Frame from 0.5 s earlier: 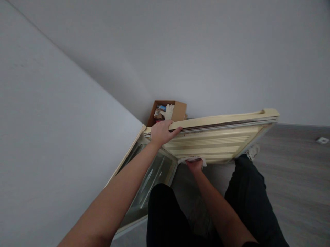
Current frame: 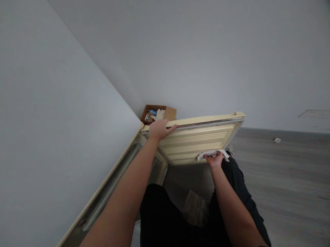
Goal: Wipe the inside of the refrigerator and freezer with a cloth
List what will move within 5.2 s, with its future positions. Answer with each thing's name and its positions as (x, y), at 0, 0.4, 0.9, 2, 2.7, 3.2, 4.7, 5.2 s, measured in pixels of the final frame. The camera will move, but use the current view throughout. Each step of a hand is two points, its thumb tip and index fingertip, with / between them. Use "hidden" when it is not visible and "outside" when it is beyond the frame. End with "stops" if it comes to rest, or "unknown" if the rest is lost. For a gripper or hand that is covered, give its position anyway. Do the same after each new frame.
white cleaning cloth: (213, 153) (193, 152) (171, 145) (166, 157) (219, 112) (208, 109) (219, 153) (196, 183)
small white freezer door with cream trim: (193, 140) (190, 142) (193, 141) (191, 143) (191, 147) (196, 134) (197, 184) (176, 194)
left hand: (177, 125)/(167, 126) (177, 125)/(168, 125) (175, 124)/(167, 125) (176, 126)/(167, 125) (173, 124)/(168, 124) (174, 119)/(169, 119) unknown
right hand: (218, 151)/(214, 151) (193, 150)/(193, 150) (180, 144)/(180, 142) (172, 146)/(172, 145) (210, 117)/(213, 121) (203, 113)/(203, 117) (196, 170)/(202, 157) (172, 215)/(179, 185)

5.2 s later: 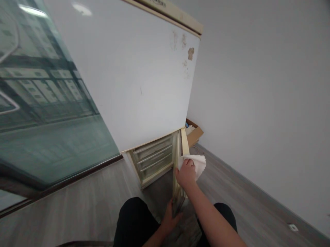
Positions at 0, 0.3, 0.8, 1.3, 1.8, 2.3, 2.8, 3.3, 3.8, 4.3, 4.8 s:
white cleaning cloth: (195, 164) (182, 164) (196, 191) (200, 201) (195, 199) stops
small white freezer door with cream trim: (180, 168) (172, 169) (160, 168) (160, 166) (160, 165) stops
right hand: (178, 168)/(187, 160) (162, 166)/(173, 160) (196, 193)/(196, 189) (202, 201)/(200, 197) (197, 199)/(195, 195) stops

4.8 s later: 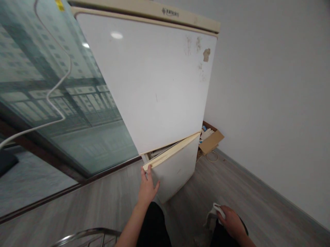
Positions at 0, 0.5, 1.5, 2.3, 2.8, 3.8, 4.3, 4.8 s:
left hand: (158, 179)/(149, 166) (158, 179)/(149, 166) (154, 172)/(146, 159) (155, 173)/(150, 160) (154, 171)/(148, 157) (144, 151)/(141, 154) (144, 152)/(141, 157) (146, 164)/(144, 169)

